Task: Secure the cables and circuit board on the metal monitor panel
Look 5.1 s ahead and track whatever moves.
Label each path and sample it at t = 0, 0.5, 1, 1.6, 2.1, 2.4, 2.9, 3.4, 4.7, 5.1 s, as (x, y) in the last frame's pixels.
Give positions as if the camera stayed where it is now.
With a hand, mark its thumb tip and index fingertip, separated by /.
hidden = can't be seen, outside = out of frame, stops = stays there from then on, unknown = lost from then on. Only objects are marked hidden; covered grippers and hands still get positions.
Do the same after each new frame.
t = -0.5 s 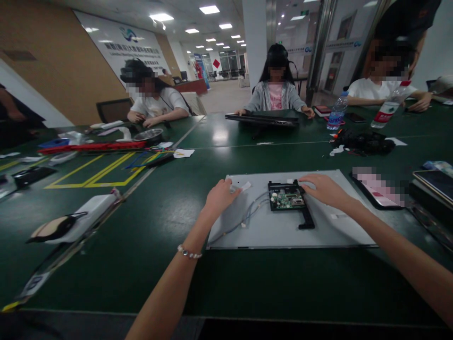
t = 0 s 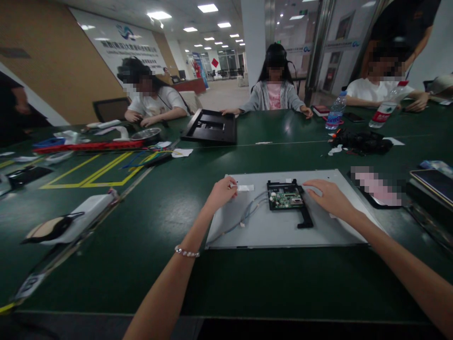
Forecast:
white tape strip: (245, 188) (255, 209) (250, 207) (249, 207) (250, 204) (252, 205) (249, 202) (249, 200) (255, 203) (254, 202)
left hand: (237, 188)/(238, 187) (251, 205)/(250, 206) (249, 207)/(249, 207) (249, 206)/(247, 204) (249, 204)/(247, 203) (249, 204)/(247, 203) (245, 200)/(247, 195) (246, 203)/(247, 202) (253, 206)/(247, 200) (250, 200)/(247, 198)
right hand: (309, 190)/(302, 186) (292, 208)/(279, 196) (262, 218)/(256, 218) (258, 220)/(251, 217) (257, 219)/(250, 215) (259, 224)/(251, 218) (260, 226)/(250, 220) (259, 224)/(248, 212) (265, 223)/(258, 219) (267, 221)/(259, 218)

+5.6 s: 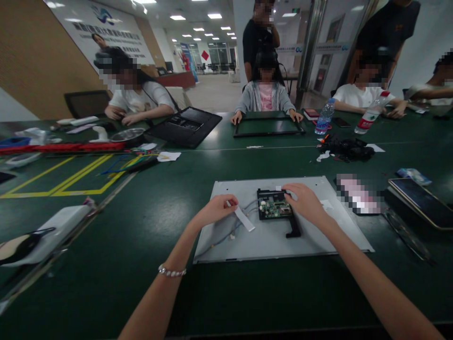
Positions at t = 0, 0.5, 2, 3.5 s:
white tape strip: (243, 218) (232, 212) (158, 210) (158, 210)
gray metal monitor panel: (277, 218) (277, 218) (205, 218) (178, 220)
left hand: (237, 207)/(238, 206) (227, 203)/(228, 204) (251, 257)/(250, 235) (180, 199)/(175, 191)
right hand: (286, 195)/(280, 190) (288, 192)/(287, 183) (253, 251)/(253, 218) (218, 245)/(220, 221)

